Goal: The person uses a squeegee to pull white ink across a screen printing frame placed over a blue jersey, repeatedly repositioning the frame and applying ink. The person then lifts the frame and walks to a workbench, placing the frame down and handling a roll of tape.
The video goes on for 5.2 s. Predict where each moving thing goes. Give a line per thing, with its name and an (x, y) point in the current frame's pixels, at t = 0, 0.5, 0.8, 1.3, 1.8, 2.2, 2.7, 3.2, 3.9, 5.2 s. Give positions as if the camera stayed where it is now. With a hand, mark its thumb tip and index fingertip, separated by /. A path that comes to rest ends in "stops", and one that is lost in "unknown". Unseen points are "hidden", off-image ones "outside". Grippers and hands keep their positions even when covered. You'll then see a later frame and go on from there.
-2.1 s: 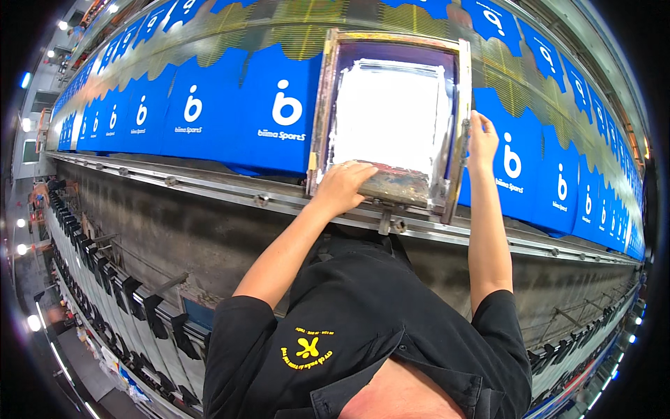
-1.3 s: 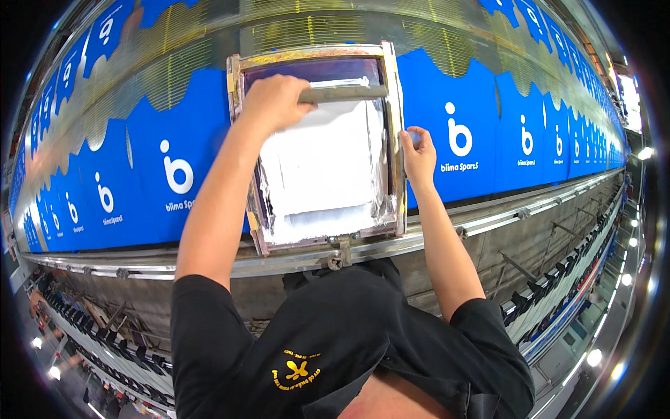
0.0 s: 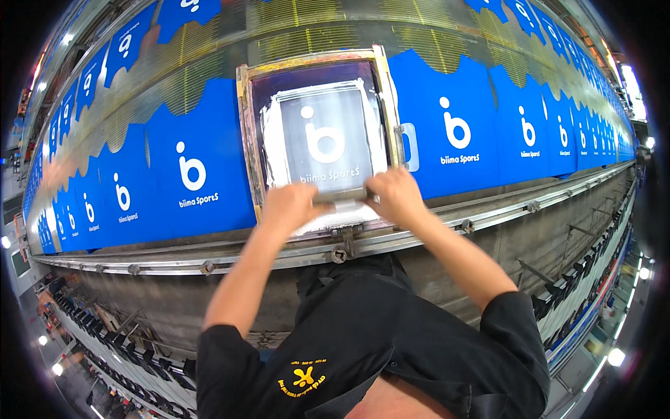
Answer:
wooden screen printing frame: (322, 141) (322, 141) (322, 141) (322, 141) (322, 141) (322, 141) (332, 145) (328, 147) (202, 166) (207, 167)
squeegee: (340, 196) (333, 137) (335, 174) (336, 152) (351, 182) (341, 162) (323, 90) (341, 217) (202, 224) (205, 227)
left hand: (332, 210)/(308, 201) (317, 148)/(305, 141) (323, 189)/(303, 178) (321, 164)/(307, 155) (346, 204)/(323, 188) (330, 180)/(319, 159) (312, 107)/(312, 92) (317, 235)/(327, 212) (182, 237)/(184, 218) (190, 245)/(189, 225)
right hand: (366, 201)/(371, 189) (350, 142)/(361, 132) (353, 179)/(365, 165) (353, 156)/(364, 146) (361, 193)/(380, 180) (406, 129)/(410, 130) (413, 120)/(413, 124) (417, 101)/(418, 100) (253, 151)/(267, 144) (217, 238)/(216, 232)

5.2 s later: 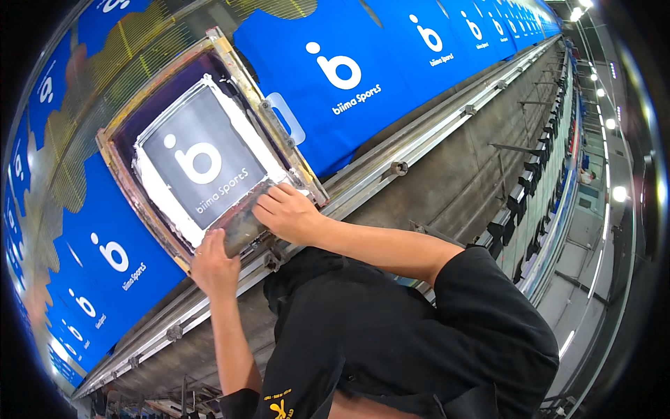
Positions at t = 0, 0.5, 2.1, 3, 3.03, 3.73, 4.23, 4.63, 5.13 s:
wooden screen printing frame: (205, 155) (205, 155) (205, 155) (223, 159) (222, 159) (158, 205) (122, 235) (120, 242) (122, 245)
squeegee: (243, 220) (209, 178) (242, 195) (179, 115) (181, 123) (198, 268) (157, 303) (151, 323) (155, 324)
left hand: (231, 255)/(220, 232) (210, 199)/(189, 195) (245, 216)/(223, 215) (172, 141)/(165, 129) (176, 150)/(168, 137) (195, 291)/(183, 273) (149, 328)/(139, 310) (139, 337)/(135, 315) (138, 339)/(135, 323)
right hand: (267, 222)/(265, 214) (234, 172)/(235, 155) (260, 198)/(266, 175) (278, 89)/(286, 89) (278, 87)/(286, 87) (198, 130)/(202, 126) (136, 222)/(145, 207) (131, 244)/(137, 216) (133, 246)/(138, 215)

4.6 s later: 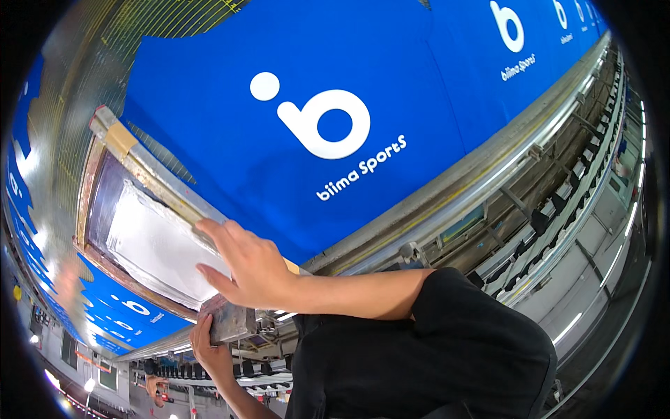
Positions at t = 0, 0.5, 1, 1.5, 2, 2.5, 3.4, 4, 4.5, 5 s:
wooden screen printing frame: (167, 230) (169, 232) (179, 231) (176, 261) (176, 261) (176, 261) (176, 261) (176, 261) (176, 261) (175, 272)
squeegee: (228, 321) (231, 319) (147, 261) (106, 222) (239, 299) (197, 281) (120, 233) (228, 289) (145, 253) (161, 265)
left hand: (217, 341)/(208, 318) (215, 341)/(207, 324) (146, 288)/(134, 282) (112, 236)/(102, 230) (227, 304)/(217, 300) (199, 294)/(184, 286) (134, 258)/(120, 249) (233, 303)/(213, 296) (151, 274)/(137, 252) (167, 278)/(153, 264)
right hand: (204, 266)/(205, 222) (208, 266)/(205, 220) (224, 219)/(231, 185) (113, 222)/(97, 194) (261, 294)/(248, 296) (215, 284)/(207, 268) (139, 239)/(132, 206) (246, 292)/(249, 274) (224, 181)/(249, 155) (197, 206)/(217, 175)

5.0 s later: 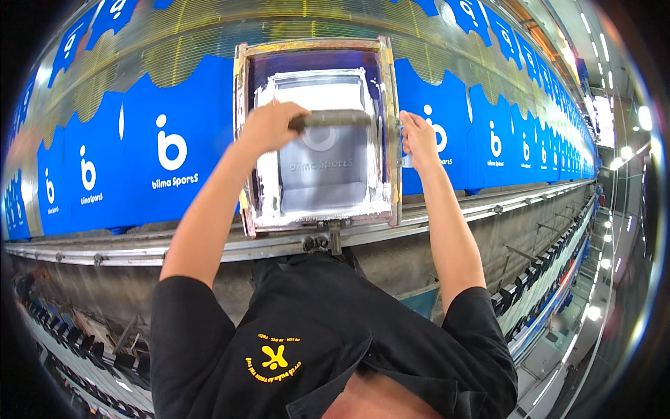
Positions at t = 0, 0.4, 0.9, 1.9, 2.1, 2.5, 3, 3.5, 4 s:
wooden screen printing frame: (318, 134) (308, 141) (173, 149) (165, 152) stops
squeegee: (320, 120) (319, 206) (185, 218) (177, 129) (180, 204) (179, 227) (180, 99) (174, 130) (178, 195)
left hand: (300, 134)/(306, 117) (291, 225)/(302, 201) (165, 228)/(168, 209) (164, 141)/(158, 138) (163, 209)/(162, 200) (165, 236)/(157, 227) (166, 115)/(159, 109) (162, 148)/(154, 138) (170, 198)/(159, 193)
right hand: (401, 113)/(399, 116) (400, 102)/(398, 102) (256, 127)/(262, 126) (186, 138)/(197, 125) (197, 208)/(197, 198) (199, 236)/(196, 220) (191, 112)/(206, 98) (180, 140)/(200, 124) (191, 197)/(197, 186)

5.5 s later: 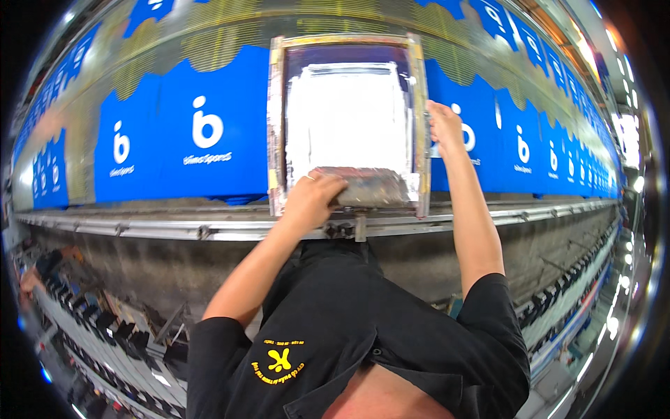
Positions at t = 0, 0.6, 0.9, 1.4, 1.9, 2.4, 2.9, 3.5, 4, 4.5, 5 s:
wooden screen printing frame: (349, 126) (233, 127) (222, 133) (207, 131) (207, 131) (207, 131) (207, 131) (207, 131) (207, 131) (207, 131) (220, 133)
squeegee: (358, 188) (233, 192) (207, 149) (220, 74) (216, 179) (212, 190) (220, 110) (221, 69) (207, 177) (211, 151) (215, 78)
left hand: (333, 201)/(344, 178) (215, 203)/(219, 182) (189, 157)/(190, 146) (206, 88)/(201, 83) (198, 184)/(202, 175) (201, 197)/(192, 186) (205, 123)/(196, 117) (209, 86)/(200, 80) (199, 186)/(186, 177) (199, 161)/(196, 145) (203, 93)/(201, 84)
right hand: (429, 101)/(427, 107) (314, 107)/(316, 109) (286, 116)/(296, 116) (236, 78)/(256, 60) (239, 188)/(234, 171) (228, 195)/(232, 180) (231, 121)/(241, 108) (226, 82)/(244, 70) (218, 186)/(229, 175) (243, 124)/(256, 129) (286, 104)/(294, 111)

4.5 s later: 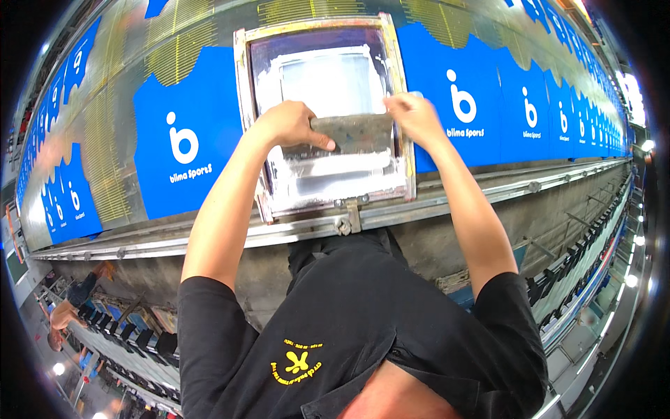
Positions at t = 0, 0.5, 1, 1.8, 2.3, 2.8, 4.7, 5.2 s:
wooden screen printing frame: (325, 117) (329, 114) (327, 115) (207, 142) (184, 145) stops
squeegee: (339, 135) (328, 52) (340, 189) (186, 159) (186, 83) (199, 193) (196, 184) (187, 145)
left hand: (330, 148)/(308, 129) (315, 68)/(304, 57) (312, 209)/(322, 188) (171, 171)/(171, 162) (177, 101)/(169, 94) (186, 201)/(185, 188) (184, 194)/(181, 186) (179, 162)/(170, 154)
right hand: (383, 105)/(387, 111) (413, 86)/(413, 91) (422, 67)/(419, 69) (265, 109)/(275, 109) (196, 91)/(213, 64) (217, 194)/(211, 183) (215, 186)/(210, 175) (199, 152)/(207, 139)

